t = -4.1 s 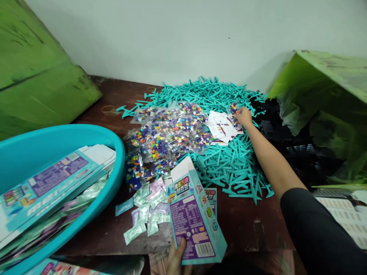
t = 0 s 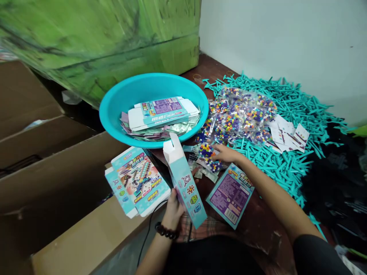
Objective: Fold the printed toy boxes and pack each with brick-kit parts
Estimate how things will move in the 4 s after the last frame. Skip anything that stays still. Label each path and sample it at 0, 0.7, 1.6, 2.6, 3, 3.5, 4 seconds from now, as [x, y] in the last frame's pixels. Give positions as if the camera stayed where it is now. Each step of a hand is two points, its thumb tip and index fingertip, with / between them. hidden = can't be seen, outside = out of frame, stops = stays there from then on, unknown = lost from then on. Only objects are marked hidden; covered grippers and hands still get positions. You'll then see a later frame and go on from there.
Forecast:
teal and purple toy box: [186, 185] [212, 176] [279, 235] [277, 260] [284, 264] [288, 267] [286, 272]
bag of colored bricks with leaflet and kit parts: [209, 157] [289, 142] [291, 201] hidden hidden hidden hidden
left hand: [175, 187]/[187, 178] [202, 188]/[195, 178] [255, 232]/[242, 206] [266, 222]/[258, 215] [266, 224]/[269, 224] [275, 221]/[277, 219] [272, 239]/[279, 227]
right hand: [211, 159]/[207, 152] [285, 143]/[282, 140] [313, 212]/[310, 208] [294, 241]/[295, 223] [293, 247]/[296, 249] [293, 236]/[290, 228] [288, 247]/[288, 240]

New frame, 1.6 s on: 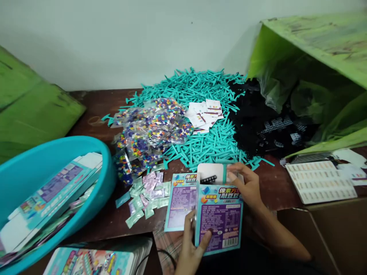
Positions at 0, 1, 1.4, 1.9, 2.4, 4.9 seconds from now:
teal and purple toy box: [219, 214] [227, 236] [227, 238] [228, 240] [228, 246] [230, 179]
left hand: [207, 227]/[197, 209] [214, 208]/[210, 205] [210, 212]/[214, 208] [212, 205]/[216, 200] [216, 222]/[219, 205] unknown
right hand: [229, 174]/[227, 171] [237, 203]/[231, 188] [232, 212]/[237, 210] [228, 204]/[226, 197] [232, 214]/[228, 209] [246, 169]/[229, 173]

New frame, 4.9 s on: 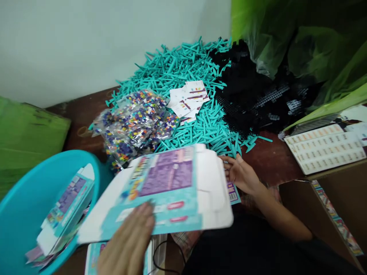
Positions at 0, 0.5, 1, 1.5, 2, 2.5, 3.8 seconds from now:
teal and purple toy box: hidden [204, 180] [190, 179] [192, 194] [197, 191] [186, 202] [60, 208]
right hand: [234, 155]/[218, 161] [240, 160]/[240, 160] [224, 187]/[225, 179] [217, 188]/[210, 179] [223, 182]/[222, 178] [219, 187]/[218, 170] [225, 186]/[222, 182]

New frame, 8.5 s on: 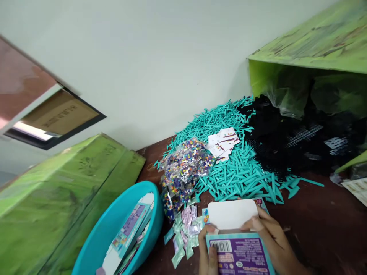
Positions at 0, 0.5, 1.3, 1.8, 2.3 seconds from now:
teal and purple toy box: [238, 248] [225, 263] [222, 267] [219, 263] outside
right hand: [251, 218]/[241, 225] [233, 240]/[219, 228] [219, 214]/[210, 215] [215, 218]/[207, 219] [202, 239]/[194, 228]

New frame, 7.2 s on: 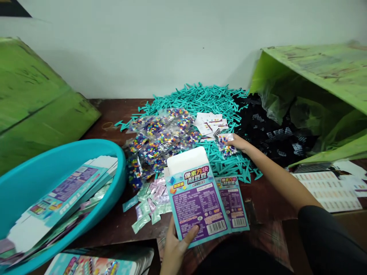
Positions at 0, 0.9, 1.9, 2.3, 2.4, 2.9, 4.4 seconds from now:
teal and purple toy box: [196, 202] [225, 205] [228, 253] [226, 256] [225, 255] [223, 256] [215, 250]
bag of colored bricks with leaflet and kit parts: [226, 144] [225, 149] [213, 199] [215, 202] [214, 202] [211, 205] hidden
left hand: [197, 222]/[186, 211] [219, 223]/[205, 206] [212, 197]/[196, 182] [212, 199]/[205, 181] [212, 200]/[206, 181] [212, 209]/[213, 196] [149, 222]/[141, 226]
right hand: [224, 144]/[224, 138] [226, 146]/[226, 138] [220, 204]/[226, 196] [225, 199]/[223, 193] [225, 200]/[223, 196] [226, 209]/[221, 198] [216, 221]/[219, 217]

